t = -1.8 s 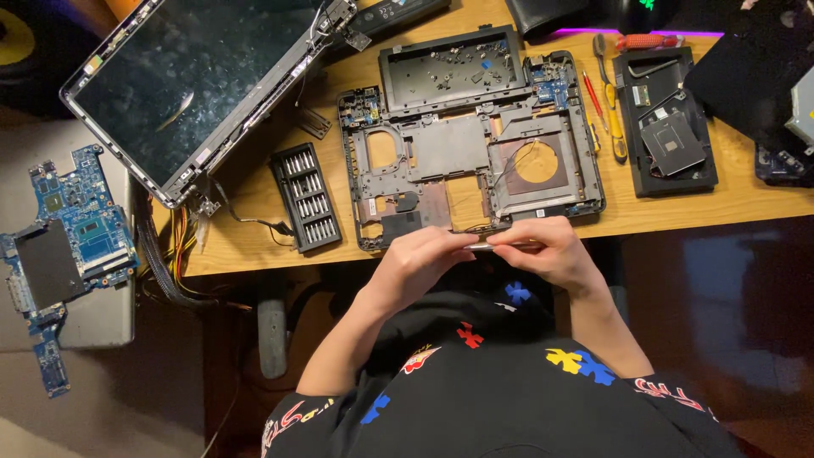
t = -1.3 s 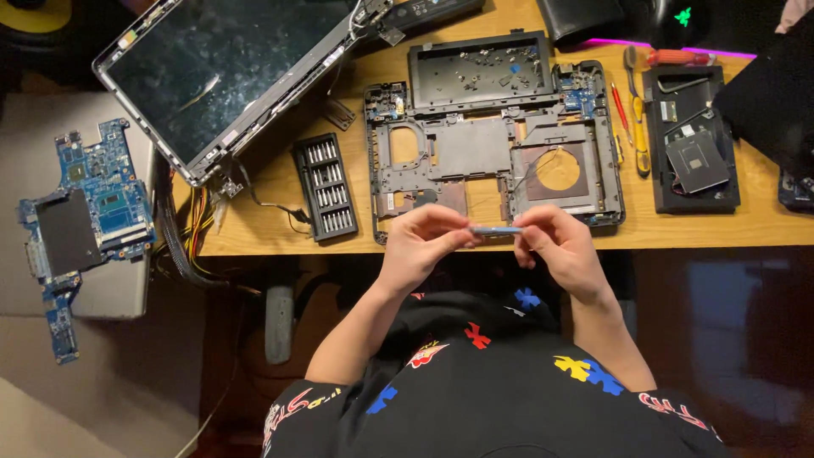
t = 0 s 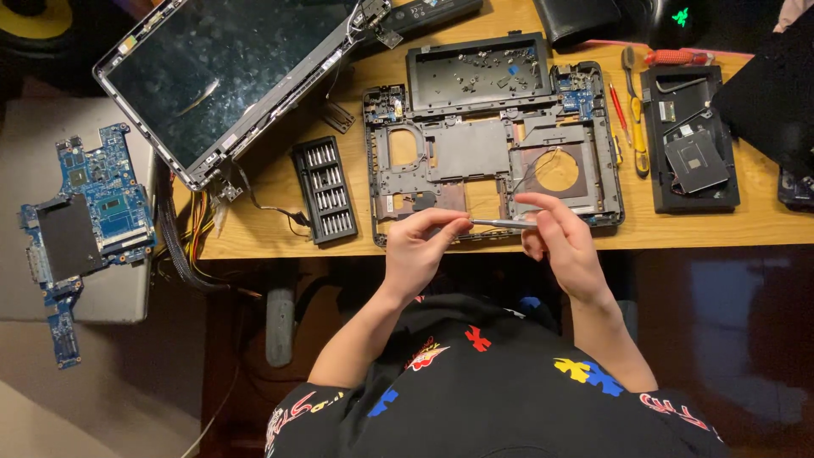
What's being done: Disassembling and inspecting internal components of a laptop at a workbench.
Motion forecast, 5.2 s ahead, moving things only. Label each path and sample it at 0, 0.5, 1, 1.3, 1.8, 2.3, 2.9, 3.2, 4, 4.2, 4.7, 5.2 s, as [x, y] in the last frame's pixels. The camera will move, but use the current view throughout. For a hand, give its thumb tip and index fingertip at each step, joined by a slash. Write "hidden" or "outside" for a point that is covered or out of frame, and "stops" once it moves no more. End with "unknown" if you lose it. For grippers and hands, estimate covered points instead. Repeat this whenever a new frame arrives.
silver precision screwdriver: [511, 224] [508, 226] [473, 214] [415, 227] [407, 228] [406, 228] [408, 229] [406, 227] [381, 233] hidden hidden hidden
left hand: [461, 225]/[466, 216] [458, 226]/[462, 218] [378, 257]/[372, 248] [378, 262]/[377, 238] stops
right hand: [537, 219]/[520, 200] [525, 231]/[513, 214] [485, 208]/[481, 202] [420, 228]/[419, 221] [411, 229]/[417, 223] [412, 228]/[417, 223] [415, 227]/[421, 223] [413, 224]/[421, 222] [385, 232]/[408, 224] [386, 225]/[403, 212] [385, 231]/[378, 217] [392, 230]/[380, 215]

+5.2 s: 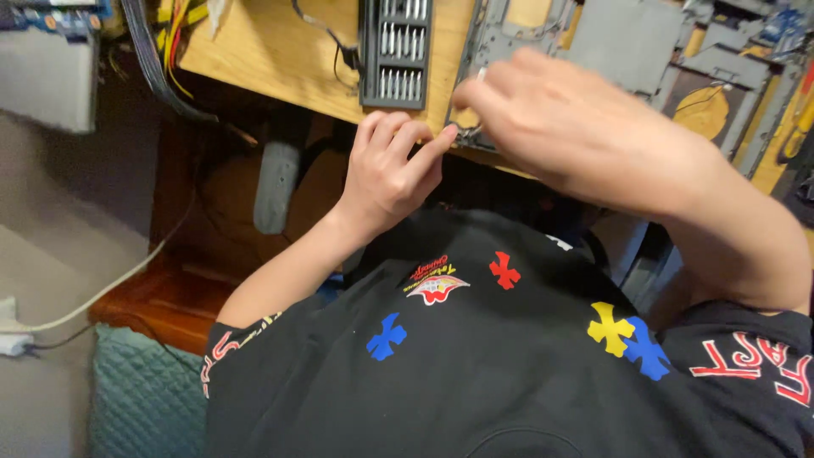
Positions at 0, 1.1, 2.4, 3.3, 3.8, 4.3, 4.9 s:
silver precision screwdriver: hidden hidden [558, 116] [641, 197] [664, 190] [768, 188] [751, 185]
left hand: [435, 156]/[452, 128] [439, 154]/[450, 130] [507, 143]/[513, 124] [572, 185]/[566, 174] [569, 179]/[570, 167] outside outside
right hand: [499, 133]/[493, 105] [488, 148]/[493, 127] [587, 133]/[584, 114] [676, 193]/[654, 196] [691, 190]/[671, 184] [802, 190]/[776, 189] [780, 185]/[755, 184]

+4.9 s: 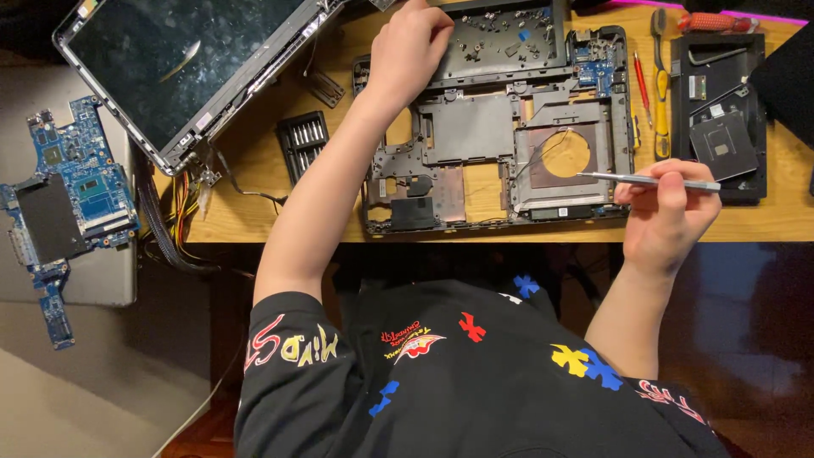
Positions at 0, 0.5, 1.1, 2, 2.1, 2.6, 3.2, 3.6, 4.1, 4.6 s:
silver precision screwdriver: [654, 181] [655, 172] [648, 194] [654, 204] [648, 203] hidden hidden hidden hidden hidden
left hand: [448, 28]/[444, 27] [446, 100]/[448, 89] [546, 232]/[567, 207] [554, 226]/[580, 197] stops
right hand: [672, 174]/[659, 178] [672, 165]/[683, 154] [652, 183]/[663, 185] [638, 201]/[648, 194] [633, 199]/[647, 194] [612, 180]/[619, 166] [615, 194]/[636, 195] [609, 198]/[629, 195] [613, 207]/[610, 178] [613, 204]/[619, 188]

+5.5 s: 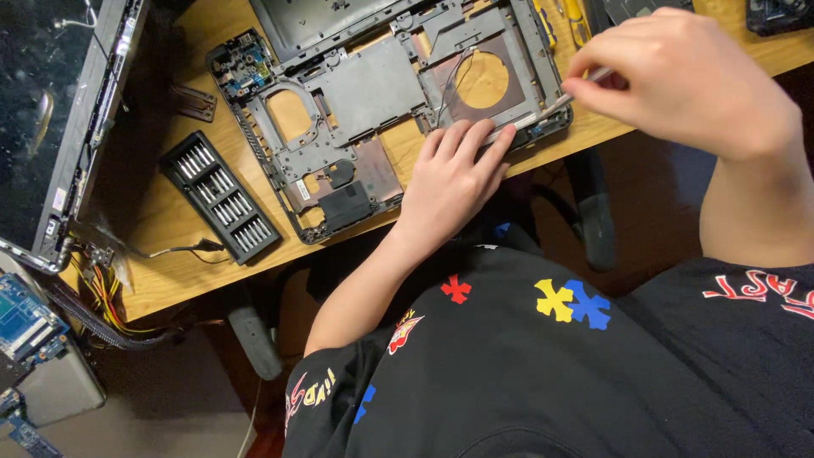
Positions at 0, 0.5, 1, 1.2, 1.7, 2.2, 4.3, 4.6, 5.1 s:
silver precision screwdriver: [575, 92] [565, 155] [553, 166] hidden hidden hidden [553, 96] [528, 111] [487, 135]
right hand: [568, 96]/[581, 81] [550, 145]/[550, 125] [537, 139]/[547, 131] [535, 141]/[542, 132] [534, 134]/[548, 131] [534, 130]/[546, 131] [547, 83]/[549, 72] [517, 113]/[526, 102] [481, 141]/[490, 125]

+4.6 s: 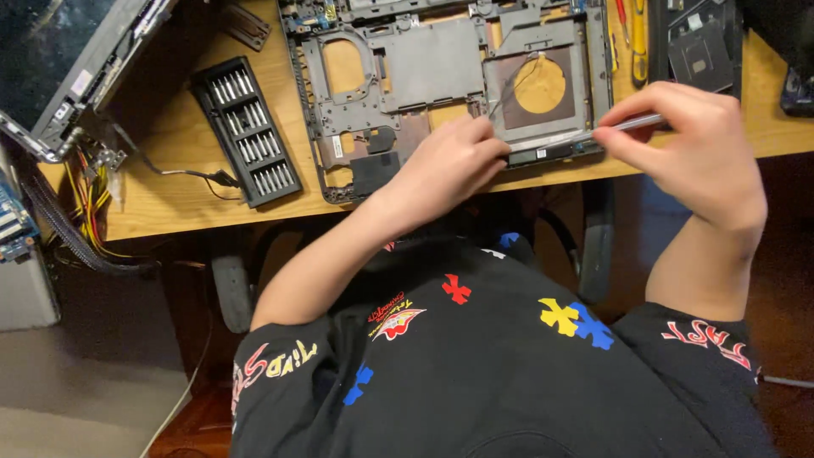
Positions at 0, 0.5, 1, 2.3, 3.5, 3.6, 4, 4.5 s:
silver precision screwdriver: [616, 129] [570, 141] [565, 142] hidden hidden hidden hidden hidden
left hand: [497, 164]/[497, 151] [507, 181]/[513, 145] [509, 180]/[512, 145] [515, 169]/[517, 148] stops
right hand: [605, 128]/[615, 120] [563, 146]/[576, 133] [560, 143]/[574, 134] [540, 158]/[536, 140] [525, 157]/[526, 145] [527, 167]/[521, 149] [529, 174]/[524, 154] [528, 163]/[547, 145]

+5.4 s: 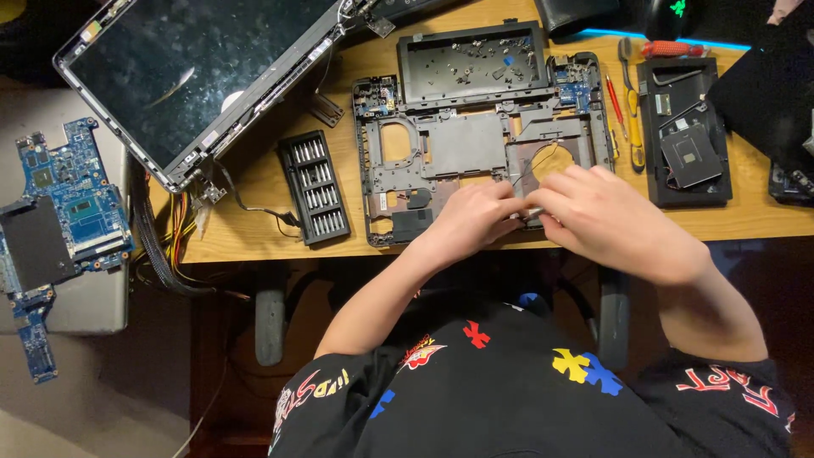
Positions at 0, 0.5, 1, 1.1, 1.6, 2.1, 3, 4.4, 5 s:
silver precision screwdriver: hidden [594, 202] [595, 197] [595, 193] [601, 206] [595, 215] [560, 221] [570, 221] [585, 193]
left hand: [518, 225]/[523, 209] [518, 225]/[512, 220] [509, 223]/[513, 218] [507, 225]/[510, 217] [499, 233]/[497, 225] [511, 241]/[513, 231] [510, 242]/[511, 231] [521, 243]/[522, 222] [474, 134]/[458, 134]
right hand: [546, 227]/[536, 208] [590, 212]/[589, 197] [588, 208]/[590, 193] [589, 201]/[591, 189] [601, 208]/[602, 202] [596, 213]/[598, 209] [554, 222]/[558, 215] [573, 217]/[578, 211] [585, 188]/[586, 180]

